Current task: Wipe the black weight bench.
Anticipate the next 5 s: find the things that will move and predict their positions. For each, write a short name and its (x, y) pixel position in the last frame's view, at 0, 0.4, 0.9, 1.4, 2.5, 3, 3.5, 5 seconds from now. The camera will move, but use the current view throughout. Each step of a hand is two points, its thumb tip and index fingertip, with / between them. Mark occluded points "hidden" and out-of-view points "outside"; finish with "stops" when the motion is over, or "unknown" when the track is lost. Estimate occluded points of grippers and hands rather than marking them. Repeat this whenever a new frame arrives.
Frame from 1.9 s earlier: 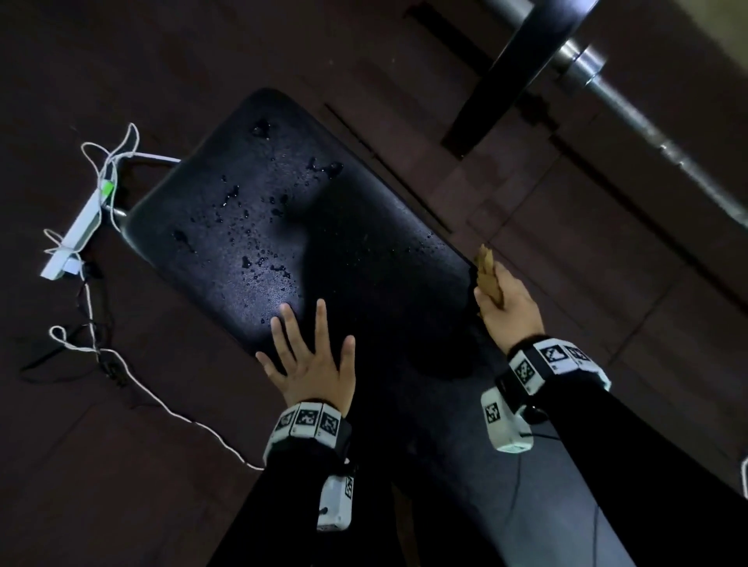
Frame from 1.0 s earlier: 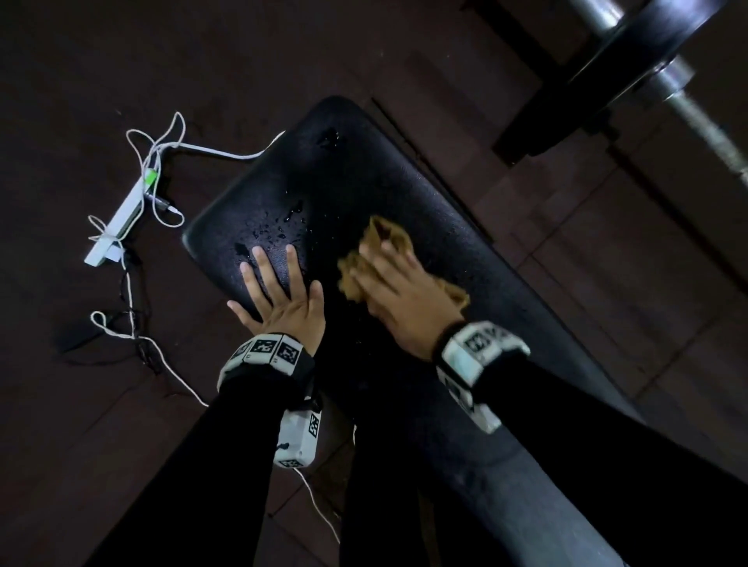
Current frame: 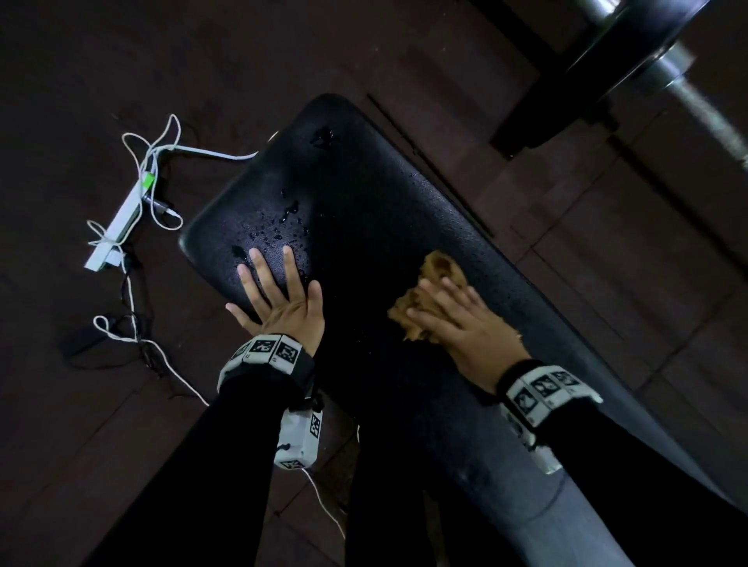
mustard brown rag: (430, 295) (412, 192) (379, 317) (370, 294) (310, 333) (232, 232) (287, 317) (305, 192)
left hand: (309, 281)/(281, 244) (309, 280)/(281, 245) (320, 281)/(284, 250) (428, 328)/(396, 287) (363, 348)/(332, 320) (280, 253)/(258, 215) (340, 320)/(296, 305) (348, 214)/(328, 185)
right hand: (443, 332)/(411, 311) (385, 237)/(372, 205) (421, 312)/(421, 267) (472, 262)/(500, 234) (474, 262)/(500, 237) (473, 261)/(496, 238) (472, 262)/(496, 240) (471, 265)/(490, 245)

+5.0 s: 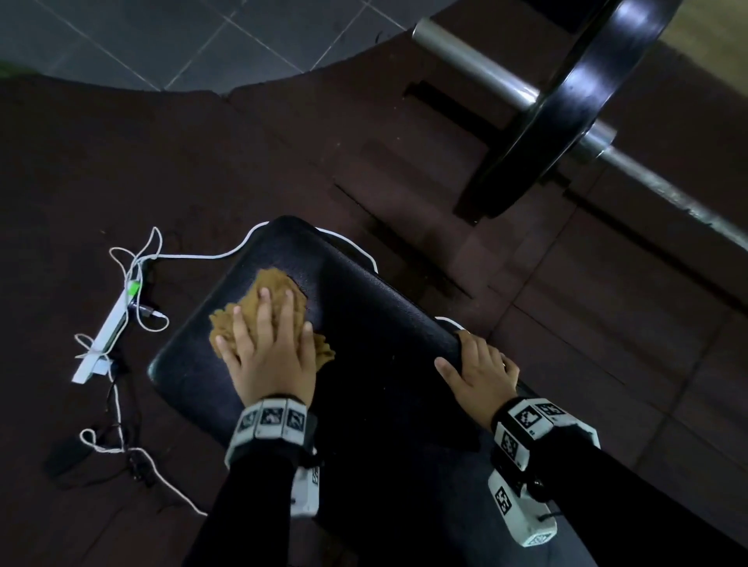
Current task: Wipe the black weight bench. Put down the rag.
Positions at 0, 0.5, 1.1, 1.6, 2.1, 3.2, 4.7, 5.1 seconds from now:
mustard brown rag: (267, 310) (325, 274) (385, 273) (315, 230) (322, 243) (190, 365) outside hidden
left hand: (309, 327)/(290, 298) (373, 304)/(373, 276) (437, 314)/(426, 314) (360, 251)/(352, 251) (367, 257)/(359, 259) (160, 336)/(167, 334) outside unknown
right hand: (438, 356)/(457, 330) (438, 356)/(455, 331) (437, 355)/(455, 328) (437, 356)/(456, 330) (438, 355)/(455, 330) (441, 354)/(463, 327) outside/(470, 557) unknown

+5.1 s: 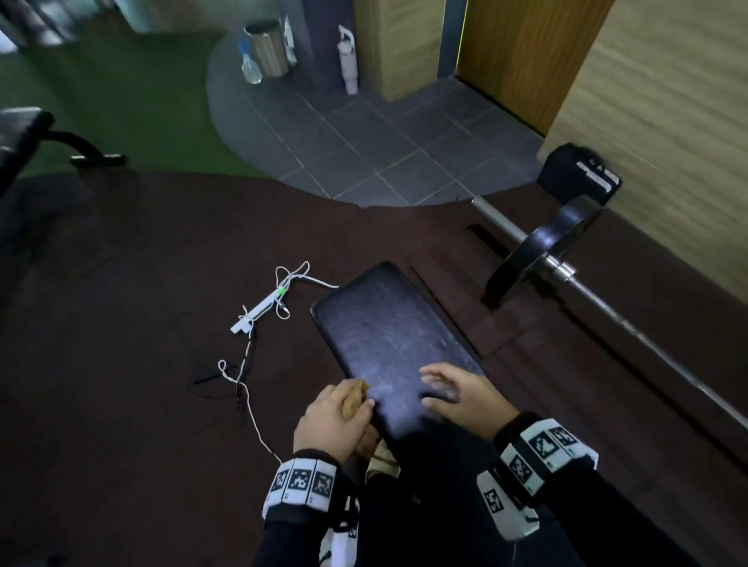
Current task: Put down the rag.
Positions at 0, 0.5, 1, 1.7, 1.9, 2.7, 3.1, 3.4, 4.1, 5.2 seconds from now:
mustard brown rag: (356, 407) (282, 435) (82, 408) outside outside outside outside outside (32, 1) outside
left hand: (371, 400)/(364, 381) (300, 420)/(289, 397) (101, 394)/(96, 381) outside outside outside outside outside outside outside
right hand: (424, 405)/(421, 373) (360, 409)/(353, 385) (166, 370)/(148, 358) (53, 265)/(41, 256) (26, 242)/(8, 231) outside outside outside (54, 2)/outside outside

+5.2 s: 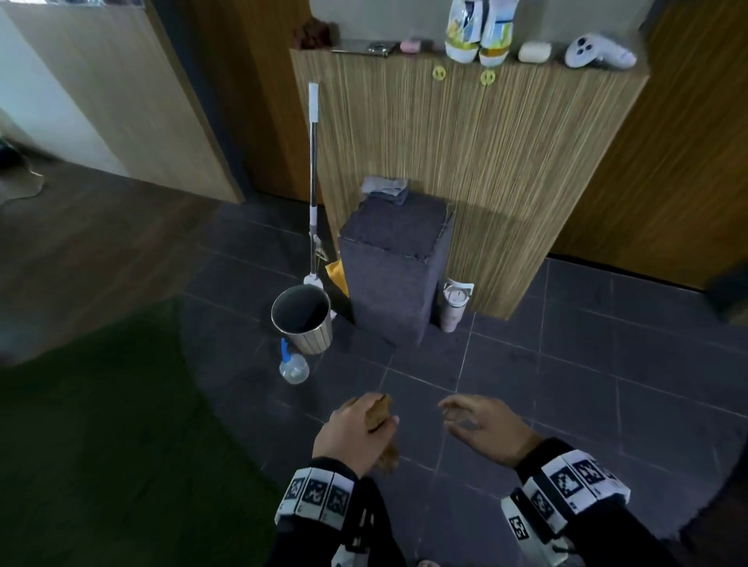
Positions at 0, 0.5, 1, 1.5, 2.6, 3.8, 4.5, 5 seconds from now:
mustard brown rag: (381, 421) (345, 273) (382, 207) (428, 156) (412, 132) (424, 146) (418, 157) (416, 150)
left hand: (397, 416)/(388, 398) (356, 266)/(355, 257) (388, 206)/(390, 196) (421, 160)/(422, 158) (388, 117)/(394, 116) (430, 165)/(424, 161) (399, 153)/(409, 149) (394, 144)/(403, 142)
right hand: (444, 422)/(437, 408) (386, 278)/(386, 273) (407, 209)/(407, 204) (439, 142)/(439, 147) (446, 130)/(447, 130) (436, 127)/(435, 122) (453, 146)/(448, 148) (435, 149)/(436, 146)

